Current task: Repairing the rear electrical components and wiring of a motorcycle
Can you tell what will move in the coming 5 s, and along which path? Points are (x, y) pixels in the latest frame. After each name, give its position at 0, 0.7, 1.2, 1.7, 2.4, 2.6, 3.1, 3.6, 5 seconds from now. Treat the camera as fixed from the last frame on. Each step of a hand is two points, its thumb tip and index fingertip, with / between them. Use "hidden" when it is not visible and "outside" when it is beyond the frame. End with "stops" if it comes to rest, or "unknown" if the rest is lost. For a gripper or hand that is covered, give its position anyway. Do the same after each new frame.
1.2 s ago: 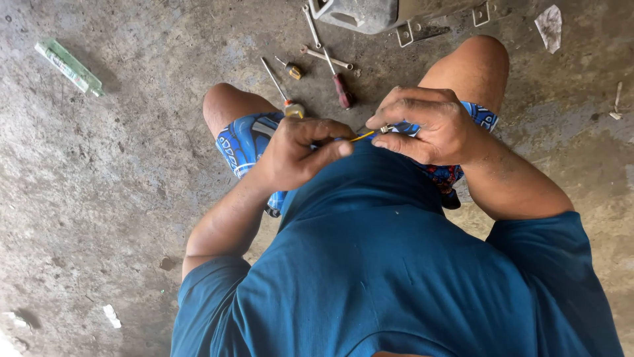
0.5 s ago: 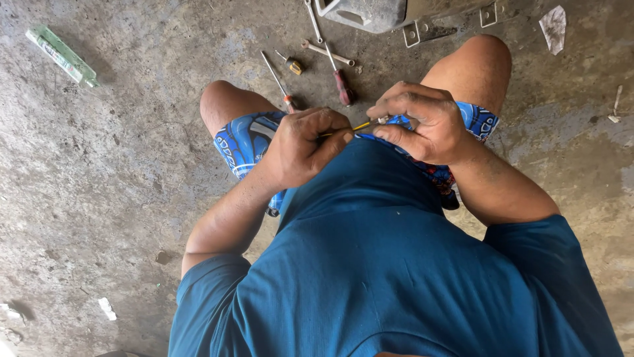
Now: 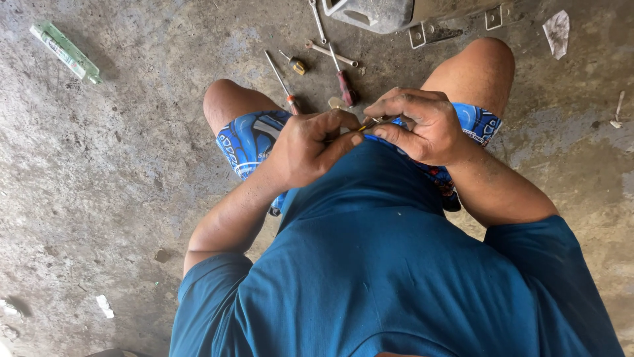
turn signal light with yellow wire and white base plate: (337, 103) hidden hidden (357, 89) (271, 84) (272, 86) (370, 88) (368, 106) (401, 105)
small metal nut: (379, 119) (377, 119) (379, 118) (385, 111) (372, 103) (369, 101) (363, 97) stops
left hand: (358, 139)/(357, 131) (364, 124)/(361, 120) (366, 124)/(363, 120) (367, 125)/(361, 120) (215, 72)/(257, 96) (109, 30)/(175, 68) (145, 89)/(182, 63) (353, 153)/(344, 84) (384, 124)/(388, 97)
right hand: (372, 124)/(370, 113) (369, 128)/(372, 113) (374, 126)/(375, 113) (379, 121)/(384, 102) (342, 105)/(335, 74) (300, 103)/(284, 47) (362, 102)/(356, 80) (354, 126)/(363, 78) (394, 116)/(391, 68)

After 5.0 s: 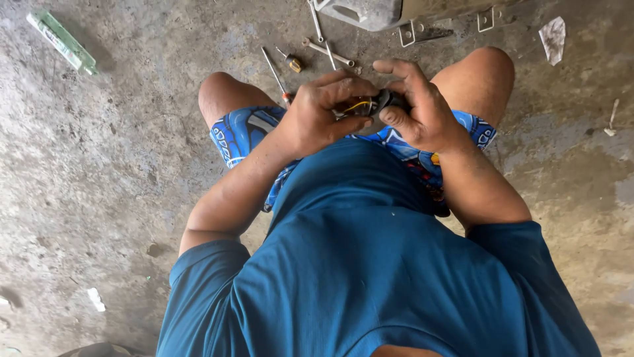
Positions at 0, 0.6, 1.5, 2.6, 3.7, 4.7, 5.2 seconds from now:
turn signal light with yellow wire and white base plate: (387, 102) (386, 115) (388, 95) (454, 100) hidden (284, 67) (278, 59)
left hand: (371, 120)/(374, 93) (377, 134)/(380, 104) (355, 101)/(359, 98) (367, 122)/(362, 100) (369, 151)/(371, 147) (259, 49)/(290, 58) (282, 57)/(279, 38)
right hand: (381, 113)/(379, 65) (385, 130)/(368, 79) (379, 91)/(374, 91) (443, 98)/(443, 94) (427, 179)/(415, 132) (316, 72)/(308, 82) (282, 34)/(273, 38)

